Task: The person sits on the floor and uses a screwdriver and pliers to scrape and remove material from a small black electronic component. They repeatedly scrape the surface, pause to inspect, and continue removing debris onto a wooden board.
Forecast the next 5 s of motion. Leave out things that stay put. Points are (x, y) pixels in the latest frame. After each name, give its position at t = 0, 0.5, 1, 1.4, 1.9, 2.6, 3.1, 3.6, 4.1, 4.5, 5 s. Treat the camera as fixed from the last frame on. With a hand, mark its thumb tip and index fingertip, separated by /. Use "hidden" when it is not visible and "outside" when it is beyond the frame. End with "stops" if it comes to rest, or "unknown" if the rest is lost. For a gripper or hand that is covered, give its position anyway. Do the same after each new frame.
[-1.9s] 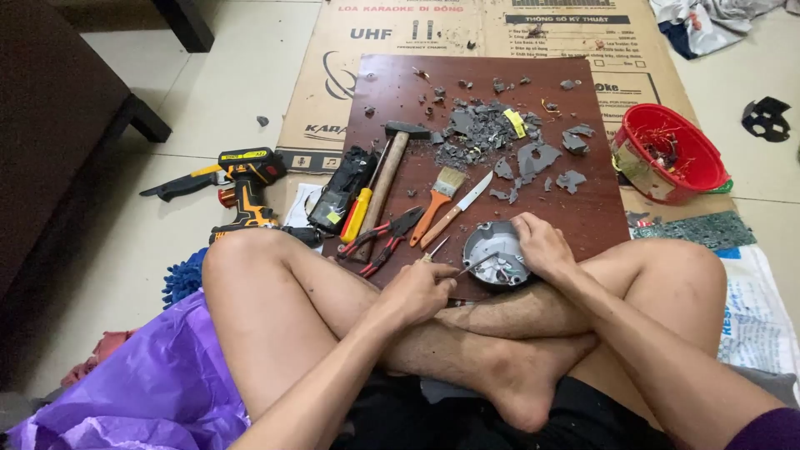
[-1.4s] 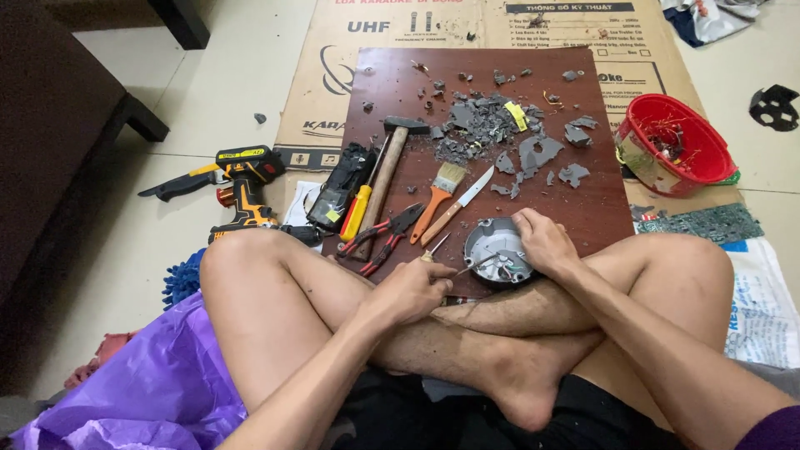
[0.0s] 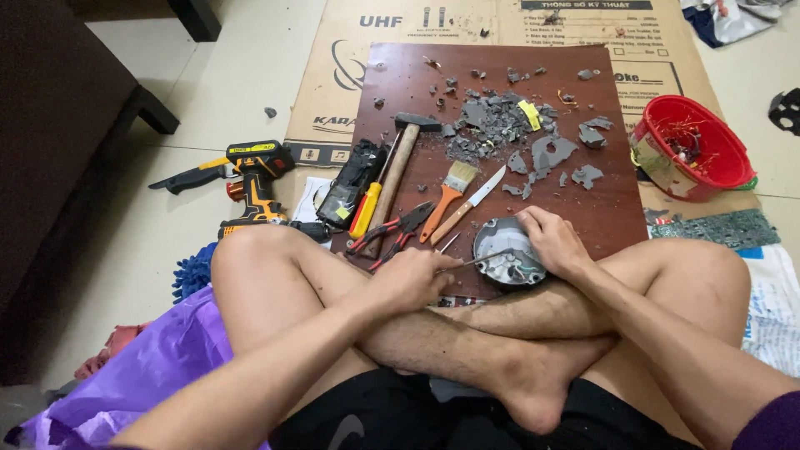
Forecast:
round black metal housing: (510, 254) (510, 249) (512, 247) (509, 248) (503, 251) (504, 254) (505, 257) (505, 260) (507, 251) (511, 244) (508, 237)
blue-handled screwdriver: (465, 264) (481, 274) (496, 279) (498, 273) (481, 271) (477, 270) (476, 268) (476, 269) (461, 271) (491, 298) (479, 267)
short cable with colored wires: hidden hidden hidden hidden hidden hidden hidden hidden (511, 268) (512, 259) (513, 249)
left hand: (451, 280)/(460, 269) (467, 288)/(479, 280) (490, 299)/(492, 295) (489, 295)/(491, 283) (470, 289)/(479, 280) (468, 288)/(476, 274) (468, 288)/(475, 272) (467, 284)/(474, 272) (447, 292)/(459, 284) (480, 320)/(489, 312) (467, 297)/(478, 295)
right hand: (519, 216)/(511, 223) (524, 214)/(514, 221) (531, 212)/(525, 221) (530, 215)/(525, 222) (509, 255)/(512, 245) (507, 259)/(515, 262) (511, 241)/(514, 243) (515, 223)/(542, 225) (533, 241)/(540, 232) (544, 224)/(544, 211) (527, 236)/(532, 202)

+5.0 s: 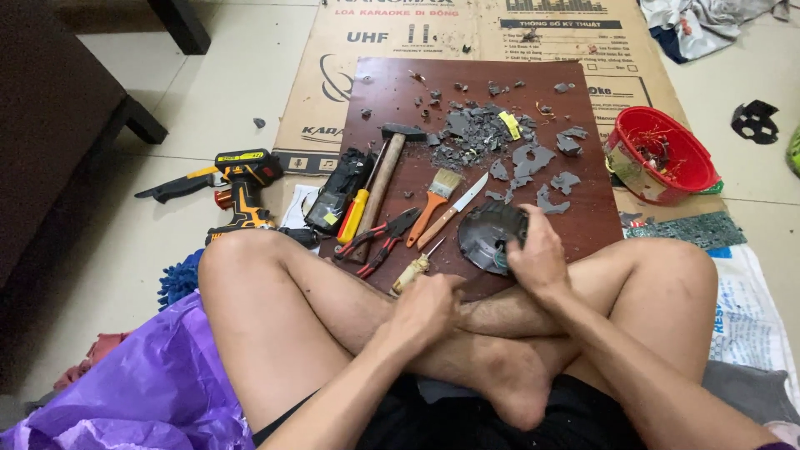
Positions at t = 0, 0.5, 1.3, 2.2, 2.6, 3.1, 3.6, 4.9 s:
round black metal housing: (492, 238) (502, 232) (500, 230) (500, 229) (500, 229) (496, 244) (489, 250) (489, 254)
blue-handled screwdriver: (466, 267) (456, 242) (457, 266) (468, 276) (463, 276) (464, 269) (452, 283) (458, 289)
short cable with colored wires: (498, 250) (499, 241) (498, 238) (498, 239) (498, 242) (499, 259) (497, 269) (498, 270)
left hand: (455, 297)/(465, 294) (449, 262)/(457, 257) (450, 283)/(457, 283) (457, 289)/(468, 283) (454, 285)/(463, 278) (458, 282)/(461, 285) (436, 290)/(448, 290) (435, 302)/(445, 304)
right hand: (511, 238)/(516, 206) (530, 242)/(537, 221) (528, 241)/(533, 217) (526, 239)/(534, 222) (526, 239)/(533, 219) (518, 238)/(519, 222) (511, 239)/(504, 226) (503, 241)/(501, 236)

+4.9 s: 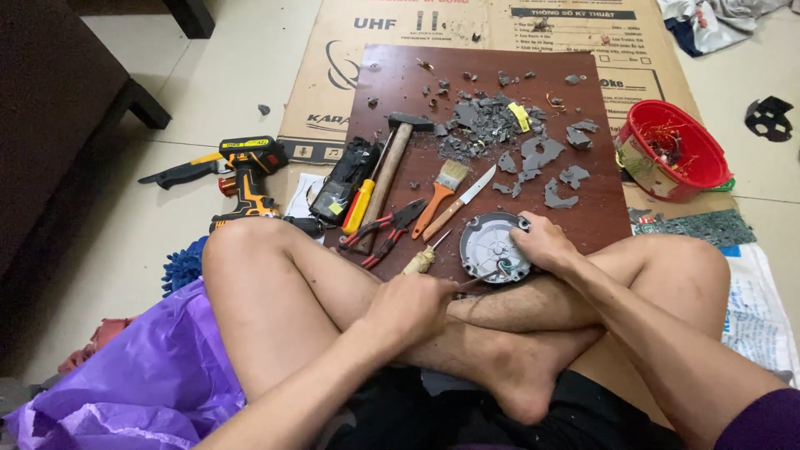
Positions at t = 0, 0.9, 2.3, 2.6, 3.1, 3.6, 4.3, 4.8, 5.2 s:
round black metal housing: (496, 249) (498, 219) (471, 271) stops
blue-handled screwdriver: (465, 284) (444, 222) (448, 228) stops
left hand: (441, 296)/(452, 299) (476, 228)/(446, 228) (471, 252)/(464, 253) (469, 249)/(461, 251) (472, 250)/(467, 251) (472, 252)/(466, 251) (478, 253)/(467, 255) (476, 253)/(465, 255) (472, 255)/(464, 255)
right hand: (510, 236)/(508, 231) (504, 244)/(528, 221) (500, 277)/(499, 261) (499, 269)/(504, 262) (506, 273)/(504, 268) (504, 276)/(490, 260) (502, 273)/(503, 268) (501, 279)/(493, 261) (498, 269)/(491, 261)

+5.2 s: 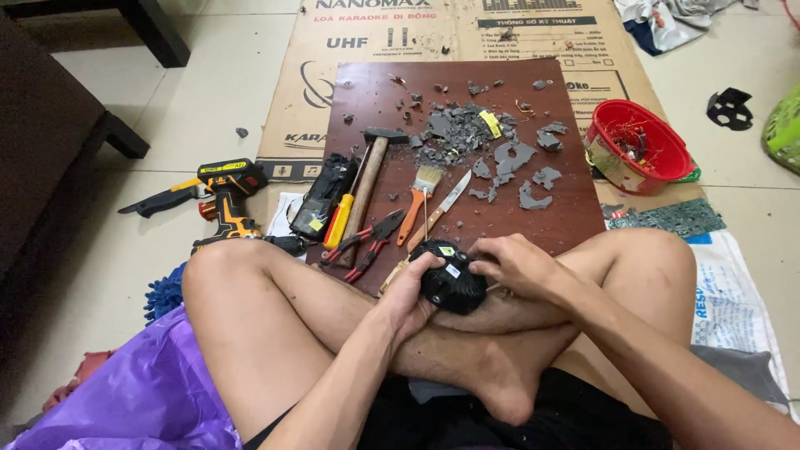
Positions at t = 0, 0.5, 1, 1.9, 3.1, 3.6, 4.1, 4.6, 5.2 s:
round black metal housing: (450, 276) (451, 275) (449, 275) (449, 276) (431, 256) (437, 264) (440, 267) (434, 264) (424, 255)
blue-handled screwdriver: (425, 233) (429, 233) (429, 232) (427, 232) (427, 217) (425, 223) (428, 223) (427, 221) (426, 211)
short cable with colored wires: (482, 259) (487, 256) (491, 259) (489, 262) (464, 224) (478, 243) (476, 247) (458, 249) (462, 308)
left hand: (449, 258)/(442, 258) (442, 254)/(438, 257) (439, 254)/(438, 255) (440, 255)/(436, 255) (407, 238)/(411, 243) (415, 252)/(429, 244) (434, 246)/(432, 248) (426, 240)/(426, 244) (396, 241)/(406, 237)
right hand: (476, 269)/(470, 261) (462, 268)/(461, 252) (473, 268)/(467, 245) (473, 273)/(462, 254) (473, 265)/(472, 258) (626, 137)/(613, 156) (480, 252)/(473, 247) (451, 237)/(452, 230) (448, 288)/(443, 283)

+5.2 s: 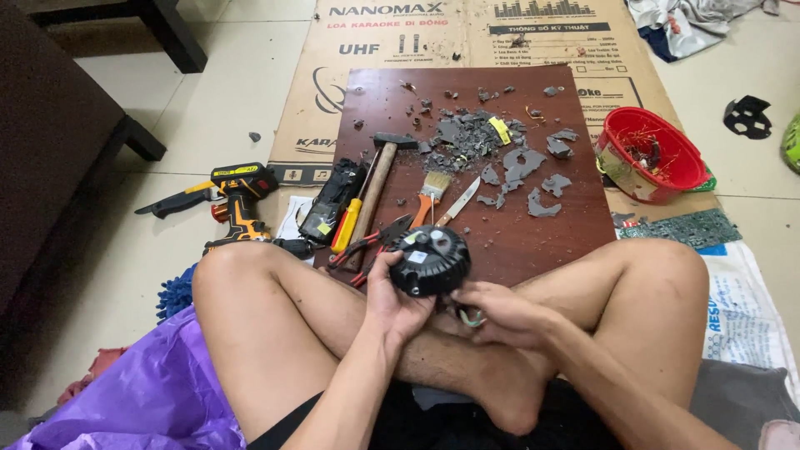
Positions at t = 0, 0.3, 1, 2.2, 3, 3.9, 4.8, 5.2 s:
round black metal housing: (430, 262) (434, 265) (455, 269) (607, 194) (597, 200) (603, 199) (597, 201) (620, 186)
blue-handled screwdriver: (432, 219) (433, 222) (436, 226) (360, 190) (370, 222) stops
orange-handled paintbrush: (426, 202) (426, 202) (426, 202) (426, 202) (419, 187) (448, 221) (498, 218) (488, 186)
wooden-handled knife: (450, 214) (450, 214) (450, 214) (395, 193) (404, 188) stops
red and black pliers: (376, 243) (376, 243) (376, 243) (392, 230) (386, 244) stops
short cable with colored wires: (469, 315) (555, 243) (646, 145) stops
left hand: (402, 248)/(412, 244) (416, 250)/(423, 249) (450, 261)/(447, 254) (387, 208)/(374, 225) (419, 222)/(407, 212) (427, 218)/(419, 221) (481, 231)/(488, 224) (478, 200)/(477, 196)
right hand: (454, 295)/(449, 290) (566, 222)/(559, 230) (460, 248)/(471, 250) (585, 203)/(621, 192) (582, 209)/(607, 203) (585, 207)/(610, 204) (578, 209)/(604, 204) (592, 187)/(622, 194)

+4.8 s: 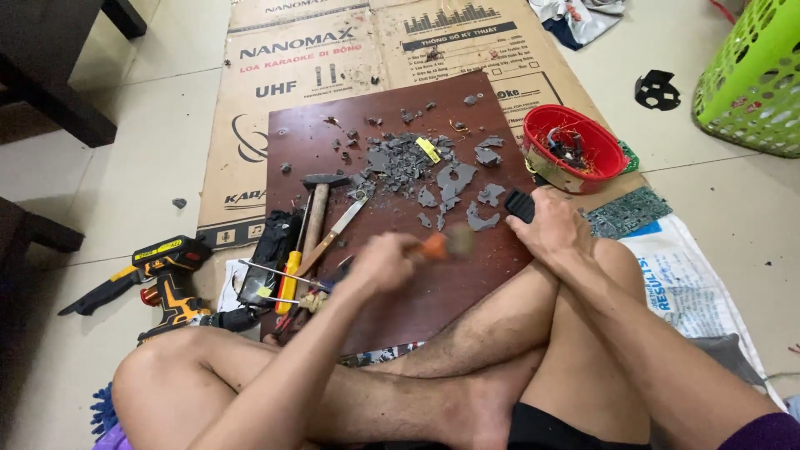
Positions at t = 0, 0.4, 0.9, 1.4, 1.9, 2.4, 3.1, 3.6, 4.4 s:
round black metal housing: (526, 210) (545, 191) (546, 190) (519, 209) (515, 209) (473, 208) (473, 254) (657, 222) (653, 254)
orange-handled paintbrush: (432, 247) (419, 214) (443, 214) (381, 209) (418, 204) (375, 233) stops
left hand: (420, 263)/(427, 253) (413, 230)/(414, 224) (434, 227)/(434, 219) (362, 223)/(370, 223) (405, 221)/(409, 216) (423, 216)/(434, 238) (445, 262)/(442, 269) (399, 295)/(406, 305) (343, 285)/(344, 284)
right hand: (510, 222)/(534, 212) (518, 198)/(548, 198) (519, 197)/(547, 198) (499, 219)/(522, 211) (505, 227)/(524, 213) (479, 243)/(482, 241) (491, 245)/(492, 245) (662, 232)/(661, 234) (481, 258)/(479, 257)

